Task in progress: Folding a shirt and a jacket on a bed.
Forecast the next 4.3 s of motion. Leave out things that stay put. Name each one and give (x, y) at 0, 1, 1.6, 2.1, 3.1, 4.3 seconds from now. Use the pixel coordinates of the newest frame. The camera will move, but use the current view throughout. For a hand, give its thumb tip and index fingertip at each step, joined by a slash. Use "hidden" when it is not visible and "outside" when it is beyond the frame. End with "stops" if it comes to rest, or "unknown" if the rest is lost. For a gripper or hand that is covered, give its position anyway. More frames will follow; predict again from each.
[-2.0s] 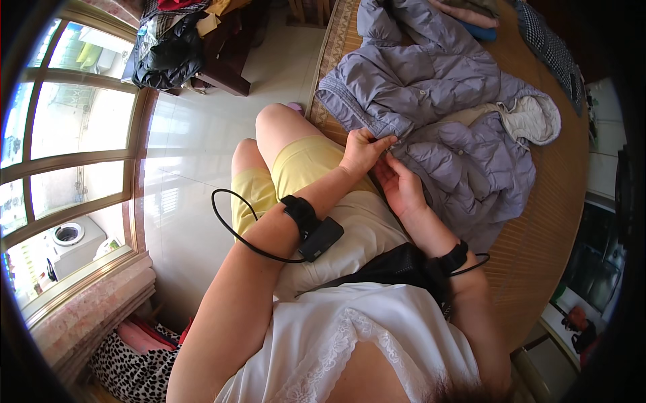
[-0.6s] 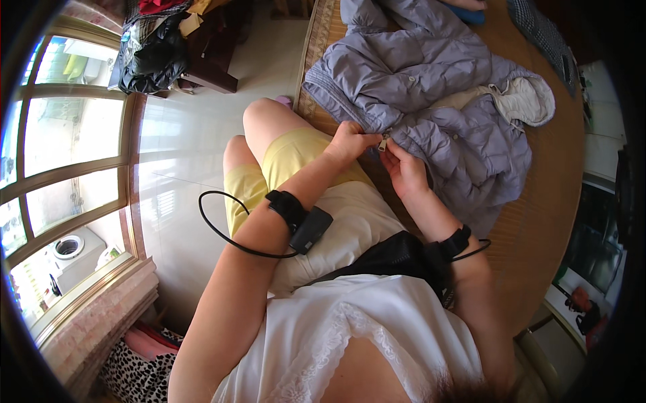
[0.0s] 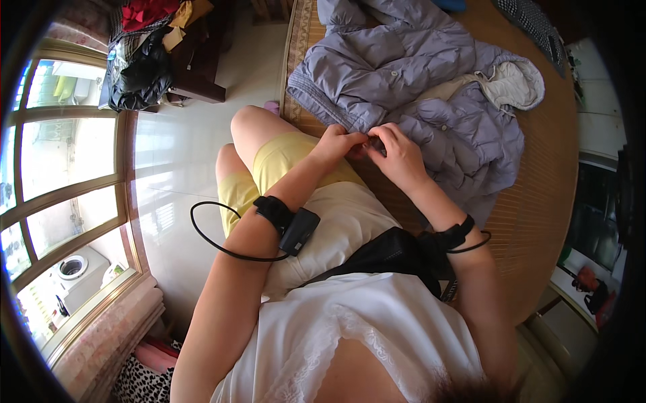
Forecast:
lavender hooded puffer jacket: (422, 97) (423, 100) (420, 113) (428, 104) (443, 105) (438, 136)
left hand: (365, 137)/(364, 145) (359, 157)/(356, 166) (338, 161)/(336, 164) (314, 160)/(311, 168) (311, 160)/(307, 169) (316, 96)/(308, 81)
right hand: (370, 147)/(376, 135) (372, 150)/(381, 148) (452, 101)/(457, 100) (498, 77)/(501, 82) (531, 79)/(534, 82) (550, 272)/(554, 272)

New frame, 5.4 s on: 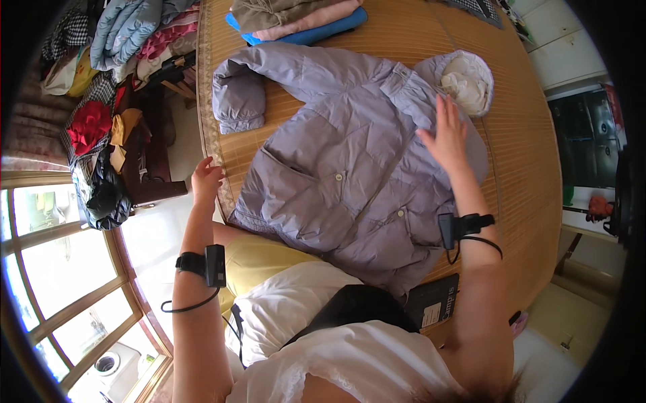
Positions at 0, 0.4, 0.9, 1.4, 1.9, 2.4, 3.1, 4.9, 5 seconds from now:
lavender hooded puffer jacket: (378, 179) (372, 165) (367, 154) (366, 153) (371, 156) (383, 160) (384, 170) (379, 171) (379, 171)
left hand: (220, 168)/(213, 159) (239, 134)/(233, 134) (121, 61)/(119, 57) (116, 26)/(124, 17) (102, 9)/outside outside (257, 166)/(253, 158) (232, 149)/(231, 137) (236, 150)/(236, 139)
right hand: (425, 127)/(440, 96) (384, 120)/(398, 102) (384, 120)/(396, 106) (384, 118)/(396, 102) (379, 100)/(393, 82) (371, 47)/(365, 30) (468, 159)/(486, 161) (493, 153)/(500, 139) (487, 142)/(497, 125)

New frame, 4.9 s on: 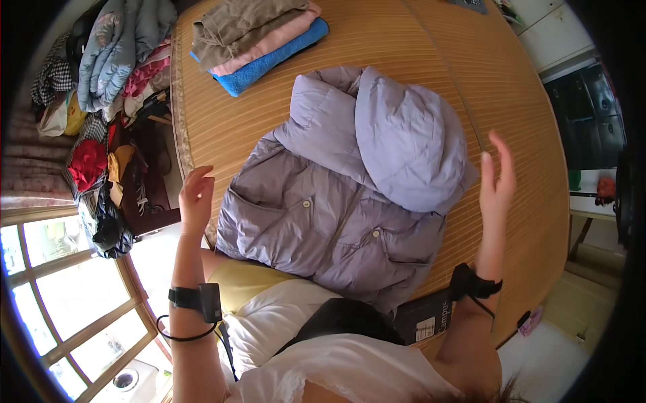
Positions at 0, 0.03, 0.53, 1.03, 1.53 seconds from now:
left hand: (204, 184)/(203, 172) (208, 184)/(208, 173) (206, 212)/(207, 202) (237, 216)/(231, 194) (236, 230)/(239, 208)
right hand: (482, 163)/(490, 145) (473, 151)/(485, 129) (365, 178)/(379, 136) (355, 152)/(362, 123) (406, 280)/(412, 268)

